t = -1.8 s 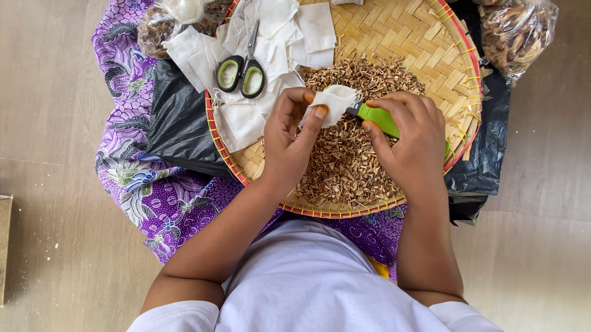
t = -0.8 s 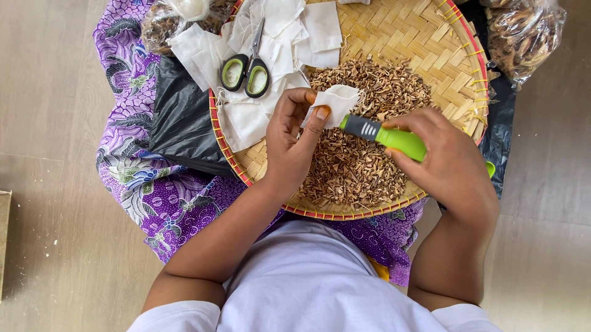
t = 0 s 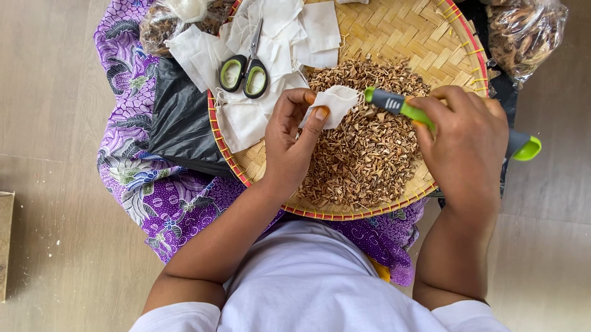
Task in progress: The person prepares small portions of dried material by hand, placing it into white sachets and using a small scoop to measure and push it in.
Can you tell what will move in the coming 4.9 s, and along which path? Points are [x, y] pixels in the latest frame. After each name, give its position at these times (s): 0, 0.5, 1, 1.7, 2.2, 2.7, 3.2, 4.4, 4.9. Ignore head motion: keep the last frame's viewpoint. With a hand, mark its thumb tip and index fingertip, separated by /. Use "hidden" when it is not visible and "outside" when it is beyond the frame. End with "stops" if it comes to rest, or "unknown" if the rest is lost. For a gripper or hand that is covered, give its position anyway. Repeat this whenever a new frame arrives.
white drawstring sachet: [332, 105] [333, 105] [333, 107] [346, 115] [346, 121] [347, 120] [347, 124] [346, 119] [351, 121]
green and grey measuring scoop: [443, 120] [435, 111] [425, 120] [462, 117] [460, 122] [467, 122] [475, 117] [403, 117] [391, 123]
left hand: [321, 110]/[316, 103] [322, 111]/[317, 104] [322, 111]/[317, 104] [338, 119]/[335, 113] [346, 121]/[342, 117] [348, 124]/[345, 120] [346, 127]/[339, 117] [339, 122]/[332, 112] [343, 125]/[336, 116]
right hand: [413, 117]/[412, 101] [401, 120]/[393, 104] [400, 129]/[388, 110] [439, 126]/[443, 100] [436, 131]/[433, 107] [425, 121]/[417, 111] [438, 101]/[426, 111] [383, 124]/[385, 100] [368, 129]/[371, 115]

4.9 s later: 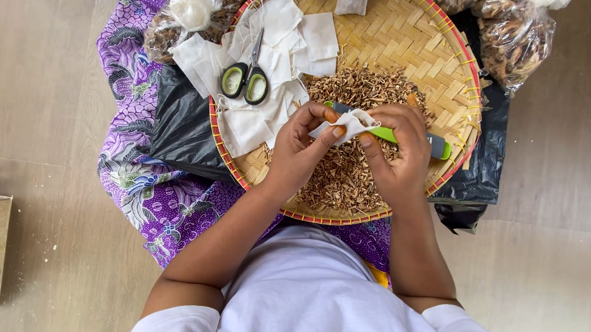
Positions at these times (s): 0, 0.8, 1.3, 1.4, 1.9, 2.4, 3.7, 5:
white drawstring sachet: [349, 125] [362, 134] [360, 136] [360, 137] [358, 140] [361, 137] [322, 108] [327, 110]
green and grey measuring scoop: [387, 131] [387, 131] [387, 131] [387, 131] [387, 131] [387, 131] [389, 131] [431, 137]
left hand: [341, 130]/[335, 121] [352, 133]/[351, 126] [352, 134]/[353, 129] [353, 134]/[355, 128] [356, 139]/[356, 133] [350, 130]/[352, 125] [315, 112]/[315, 104] [320, 115]/[321, 105]
right hand: [366, 133]/[368, 120] [371, 142]/[377, 131] [371, 143]/[374, 137] [371, 142]/[372, 137] [365, 139]/[368, 137] [374, 142]/[380, 138] [376, 139]/[383, 114] [416, 141]/[416, 116]

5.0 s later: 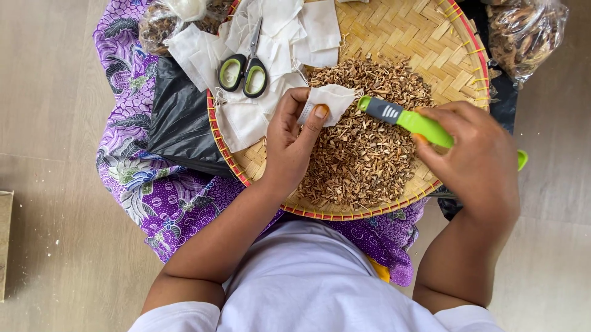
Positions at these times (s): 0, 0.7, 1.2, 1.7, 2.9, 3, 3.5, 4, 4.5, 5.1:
white drawstring sachet: [328, 103] [329, 103] [329, 102] [346, 114] [350, 118] stops
green and grey measuring scoop: [436, 131] [438, 112] [426, 120] [463, 116] [473, 120] [482, 116] [487, 114] [490, 118] [491, 112] [458, 106]
left hand: [321, 109]/[321, 99] [322, 109]/[321, 100] [320, 109]/[318, 98] [342, 117]/[339, 113] [346, 126]/[347, 118] [348, 128]/[346, 118] [350, 128]/[339, 116] [349, 128]/[337, 112] [349, 129]/[337, 114] [349, 127]/[342, 118]
right hand: [419, 135]/[420, 109] [406, 120]/[403, 98] [406, 132]/[399, 106] [447, 127]/[449, 96] [437, 122]/[435, 102] [437, 104]/[437, 102] [455, 94]/[442, 107] [465, 104]/[442, 113] [478, 103]/[450, 104] [437, 106]/[448, 85]

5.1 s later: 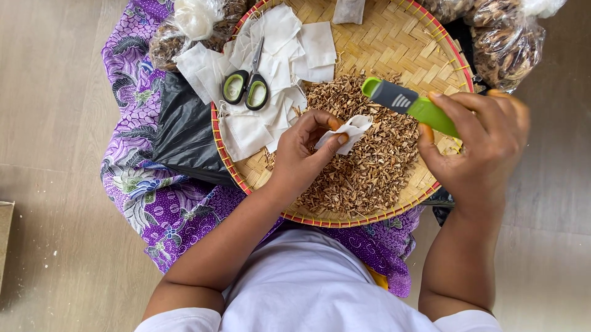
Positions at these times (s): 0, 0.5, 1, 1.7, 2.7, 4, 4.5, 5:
white drawstring sachet: [347, 133] [346, 129] [355, 136] [357, 141] [353, 144] [322, 110] stops
green and grey measuring scoop: [445, 118] [394, 131] [387, 127] [387, 127] [387, 127] [389, 129] [400, 123] [408, 143]
left hand: [345, 138]/[338, 129] [334, 132]/[333, 128] [342, 134]/[345, 128] [347, 141]/[346, 135] [341, 139]/[340, 137] [319, 118]/[310, 114] stops
right hand: [426, 118]/[435, 99] [381, 138]/[384, 112] [367, 137]/[377, 130] [366, 140]/[369, 139] [371, 145]/[377, 149] [377, 136]/[384, 115] [389, 124]/[393, 105] [388, 148]/[387, 126]

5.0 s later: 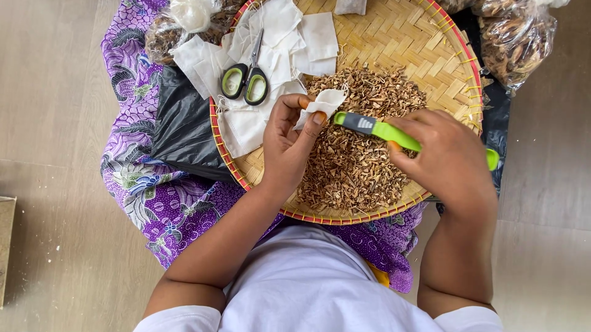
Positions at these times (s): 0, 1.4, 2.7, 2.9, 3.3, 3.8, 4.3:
white drawstring sachet: [322, 106] [327, 109] [345, 124] [346, 126] [346, 129] [347, 127] [331, 111]
green and grey measuring scoop: [412, 138] [416, 123] [459, 126] [461, 126] [474, 121] [482, 122] [445, 112]
left hand: [319, 116]/[311, 107] [323, 118]/[316, 110] [344, 130]/[338, 122] [347, 133]/[341, 126] [348, 137]/[337, 125] [348, 138]/[335, 126] [327, 120]/[318, 114]
right hand: [391, 144]/[390, 121] [388, 135]/[380, 114] [434, 134]/[425, 108] [427, 130]/[420, 106] [442, 104]/[436, 106] [451, 109]/[440, 111] [423, 112]/[417, 93]

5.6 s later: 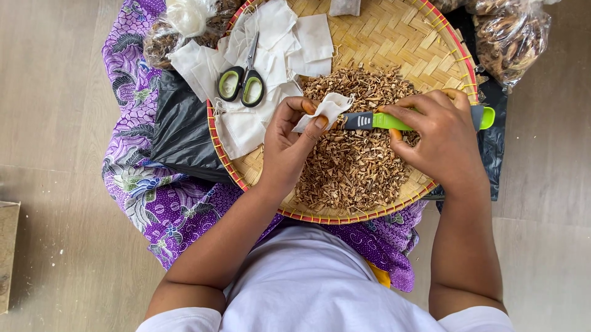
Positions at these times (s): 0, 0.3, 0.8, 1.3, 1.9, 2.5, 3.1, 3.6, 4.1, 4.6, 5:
white drawstring sachet: [326, 111] [326, 111] [326, 111] [330, 112] [330, 112] [323, 108] [317, 113] [315, 119] [318, 122] [326, 128] [326, 123]
green and grey measuring scoop: [412, 120] [406, 122] [404, 125] [428, 125] [443, 125] [445, 124] [424, 127] [420, 127] [388, 134] stops
left hand: [322, 120]/[314, 114] [322, 121]/[314, 114] [321, 120]/[313, 114] [326, 120]/[317, 114] [326, 121]/[317, 115] [319, 117]/[308, 101] [338, 130]/[313, 93] [334, 129]/[314, 99] [339, 135]/[318, 104] [344, 143]/[328, 108] [346, 142]/[328, 105]
right hand: [391, 131]/[382, 108] [385, 131]/[375, 111] [389, 136]/[376, 114] [416, 132]/[404, 112] [434, 136]/[423, 108] [434, 133]/[428, 105] [411, 135]/[404, 110] [408, 135]/[401, 109] [365, 141]/[365, 113] [351, 138]/[355, 126] [366, 135]/[369, 128]

